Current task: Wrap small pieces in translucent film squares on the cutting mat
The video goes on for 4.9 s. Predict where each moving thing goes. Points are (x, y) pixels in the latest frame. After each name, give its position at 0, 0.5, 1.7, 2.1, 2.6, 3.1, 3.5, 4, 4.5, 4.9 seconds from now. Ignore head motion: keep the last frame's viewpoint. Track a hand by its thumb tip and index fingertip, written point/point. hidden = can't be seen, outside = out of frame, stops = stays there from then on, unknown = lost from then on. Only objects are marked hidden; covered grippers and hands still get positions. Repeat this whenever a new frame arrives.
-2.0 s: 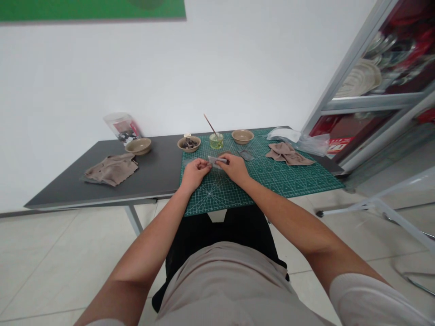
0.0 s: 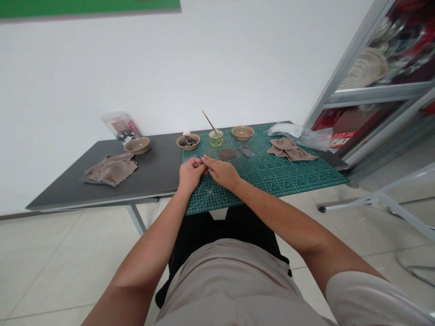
left hand: (206, 164)/(205, 166) (207, 164)/(205, 166) (207, 165)/(205, 167) (208, 163)/(203, 165) (207, 163)/(202, 164) (208, 163)/(202, 164) (202, 159)/(198, 156) (207, 166)/(206, 168) stops

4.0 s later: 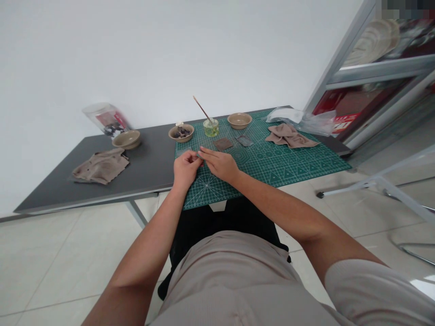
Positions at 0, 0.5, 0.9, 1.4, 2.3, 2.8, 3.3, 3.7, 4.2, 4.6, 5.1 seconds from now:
translucent gray film square: (200, 155) (203, 154) hidden hidden (201, 155) (201, 155) (209, 150) (206, 151) (203, 155) (206, 156) (207, 157)
left hand: (202, 158)/(201, 161) (202, 157)/(200, 158) (202, 158)/(202, 160) (203, 158)/(201, 160) (201, 157)/(199, 158) (202, 158)/(200, 160) (200, 154)/(197, 152) (204, 157)/(200, 151) (203, 159)/(204, 153) stops
right hand: (207, 159)/(196, 153) (208, 158)/(197, 151) (206, 160)/(195, 154) (206, 160)/(196, 154) (207, 159)/(196, 152) (207, 161)/(195, 154) (211, 151)/(203, 146) (209, 152)/(202, 149) (207, 156)/(200, 153) (206, 155)/(202, 154) (207, 156)/(204, 157)

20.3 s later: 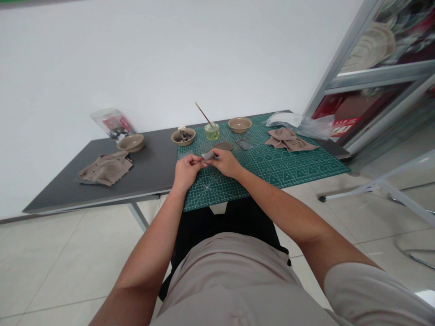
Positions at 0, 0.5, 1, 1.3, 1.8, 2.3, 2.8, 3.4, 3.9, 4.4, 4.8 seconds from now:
translucent gray film square: (209, 156) (208, 155) (208, 156) (207, 155) (208, 155) (217, 149) (209, 163) stops
small dark brown piece: (202, 160) (202, 160) (202, 160) (201, 160) (201, 160) (200, 156) (195, 156) (201, 157) (211, 154) stops
left hand: (207, 164)/(203, 161) (207, 164)/(202, 160) (207, 164)/(203, 161) (206, 164)/(203, 160) (207, 164)/(202, 160) (203, 160)/(203, 155) (197, 155)/(196, 150) (205, 161)/(202, 157) (202, 159)/(204, 156) (210, 170)/(212, 163) (207, 169)/(210, 164)
right hand: (207, 161)/(209, 161) (207, 161)/(211, 161) (207, 161)/(209, 160) (207, 161)/(209, 160) (207, 160)/(209, 160) (212, 151)/(214, 154) (204, 160)/(207, 148) (203, 158)/(203, 155) (211, 152)/(214, 150) (216, 149)/(214, 148) (212, 156)/(213, 151)

